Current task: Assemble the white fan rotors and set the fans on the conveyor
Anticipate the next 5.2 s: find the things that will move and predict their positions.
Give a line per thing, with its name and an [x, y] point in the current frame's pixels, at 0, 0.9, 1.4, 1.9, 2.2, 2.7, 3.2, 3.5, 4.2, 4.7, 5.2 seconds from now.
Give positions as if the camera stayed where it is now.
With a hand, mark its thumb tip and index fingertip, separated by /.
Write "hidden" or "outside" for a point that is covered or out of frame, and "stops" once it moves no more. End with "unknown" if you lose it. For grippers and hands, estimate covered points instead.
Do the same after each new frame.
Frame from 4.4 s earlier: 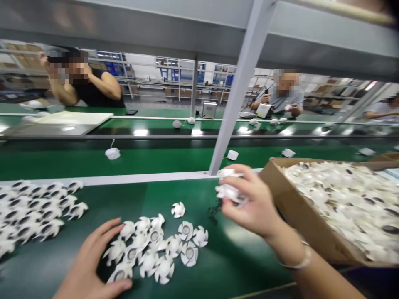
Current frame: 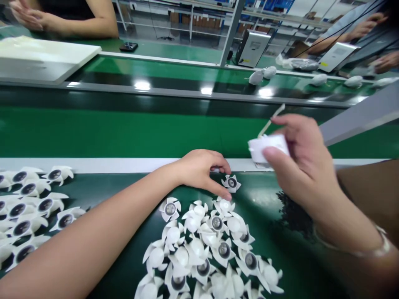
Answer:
white fan rotor: hidden hidden [230, 204] [230, 186] [237, 181] [236, 191] [234, 191] [235, 191] [233, 194] [233, 192] hidden
white fan housing with wire: [268, 149] [235, 180] [136, 121] stops
white fan housing with wire: [352, 135] [352, 135] [352, 135] [352, 135] [352, 135] [352, 135] [352, 135] [352, 135] [196, 128] [254, 180] [229, 185]
left hand: [230, 200]/[230, 175] [238, 178]/[228, 171] [229, 208]/[237, 198] [227, 191]/[231, 189] [228, 184]/[230, 190] [232, 200]/[238, 188] [229, 198]/[242, 184] [229, 198]/[241, 183] [231, 203]/[239, 183] [238, 171]/[235, 166] [241, 185]/[236, 173]
right hand: [257, 150]/[261, 130] [243, 194]/[242, 192] [285, 203]/[283, 209] [284, 220]/[286, 234] [287, 225]/[283, 236] [263, 206]/[263, 212] [242, 193]/[239, 196] [249, 206]/[243, 212] [192, 138]/[192, 121] [260, 196]/[259, 185] [243, 196]/[236, 189]

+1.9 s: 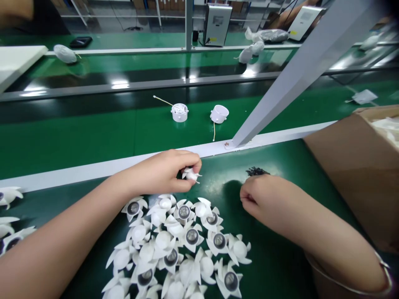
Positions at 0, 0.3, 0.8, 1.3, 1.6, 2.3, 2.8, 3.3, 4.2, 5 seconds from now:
white fan rotor: [191, 174] [198, 168] [198, 178] [197, 179] [198, 178] [195, 182] [193, 180] hidden hidden hidden
white fan housing with wire: [219, 114] [219, 114] [219, 114] [219, 114] [219, 114] [157, 123] [212, 166] [199, 172] [199, 118] [199, 118]
left hand: [190, 180]/[194, 177] [191, 172]/[193, 178] [196, 188]/[203, 174] [194, 186]/[206, 169] [194, 186]/[206, 169] [195, 190]/[203, 170] [194, 158]/[196, 153] [201, 171]/[200, 160] [197, 191]/[194, 178] [192, 199]/[197, 177]
right hand: [252, 196]/[253, 209] [254, 201]/[250, 211] [228, 187]/[227, 194] [205, 179]/[205, 182] [212, 190]/[210, 197] [154, 132]/[151, 115] [217, 178]/[213, 168] [207, 182]/[200, 176] [251, 196]/[250, 206] [251, 197]/[252, 207]

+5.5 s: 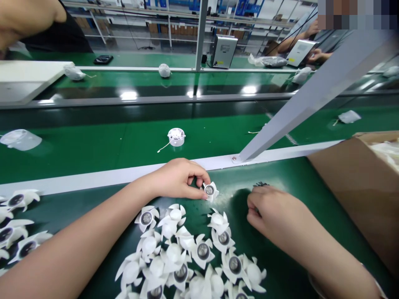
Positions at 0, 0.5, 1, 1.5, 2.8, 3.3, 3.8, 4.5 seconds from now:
white fan rotor: hidden hidden hidden hidden hidden hidden [219, 220] [210, 197]
white fan housing with wire: [304, 129] [304, 129] [304, 129] [304, 129] [207, 191] [221, 185] [205, 138] [205, 138]
left hand: [207, 199]/[209, 188] [202, 197]/[210, 193] [202, 196]/[210, 192] [203, 196]/[212, 190] [214, 187]/[206, 181] [220, 219]/[209, 206] [218, 231]/[238, 226] [218, 213]/[222, 191]
right hand: [256, 206]/[256, 214] [216, 197]/[214, 200] [216, 194]/[214, 198] [217, 201]/[211, 197] [221, 199]/[210, 195] [227, 192]/[217, 184] [262, 205]/[268, 217] [263, 209]/[265, 217]

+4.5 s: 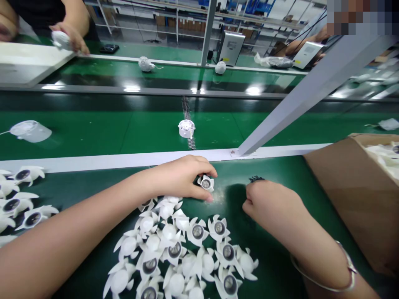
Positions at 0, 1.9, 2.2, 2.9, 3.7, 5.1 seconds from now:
white fan rotor: [206, 184] [208, 188] [209, 200] hidden hidden hidden
white fan rotor: hidden hidden hidden hidden [219, 231] [216, 189]
white fan housing with wire: hidden hidden [262, 171] [212, 191] [212, 192] [190, 128]
left hand: [212, 199]/[218, 180] [209, 205]/[218, 180] [216, 194]/[220, 170] [216, 191]/[216, 176] [214, 194]/[207, 179] [214, 198]/[216, 193]

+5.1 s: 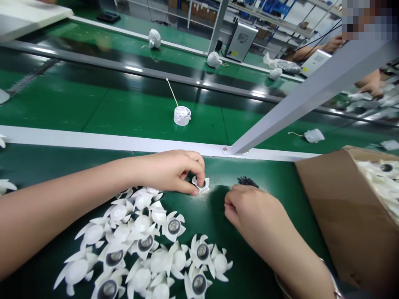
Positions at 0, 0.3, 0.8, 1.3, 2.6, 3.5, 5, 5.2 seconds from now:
white fan rotor: [201, 184] [199, 184] [198, 194] [199, 194] [198, 189] hidden hidden hidden
white fan housing with wire: [314, 135] [314, 135] [314, 135] [314, 135] hidden [201, 184] [197, 199] [197, 177]
left hand: [197, 194]/[200, 189] [196, 191]/[199, 189] [194, 201]/[207, 184] [193, 201]/[206, 183] [195, 199]/[205, 179] [206, 183]/[207, 165] [195, 192]/[190, 167] [172, 237]/[169, 191]
right hand: [235, 205]/[233, 212] [236, 202]/[234, 210] [206, 197]/[203, 201] [203, 201]/[198, 204] unknown

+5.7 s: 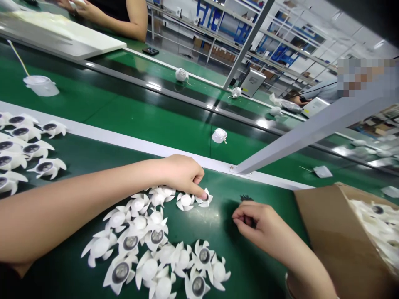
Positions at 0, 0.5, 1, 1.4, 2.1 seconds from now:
white fan rotor: [204, 198] [206, 196] [209, 210] stops
white fan housing with wire: [322, 172] [322, 172] [322, 172] [322, 172] [291, 162]
left hand: [207, 200]/[192, 186] [208, 201]/[193, 186] [203, 221]/[205, 210] [202, 222]/[211, 208] [202, 222]/[210, 207]
right hand: [238, 218]/[234, 226] [235, 219]/[234, 227] [216, 212]/[214, 217] [215, 219]/[209, 221] [279, 163]/[308, 160]

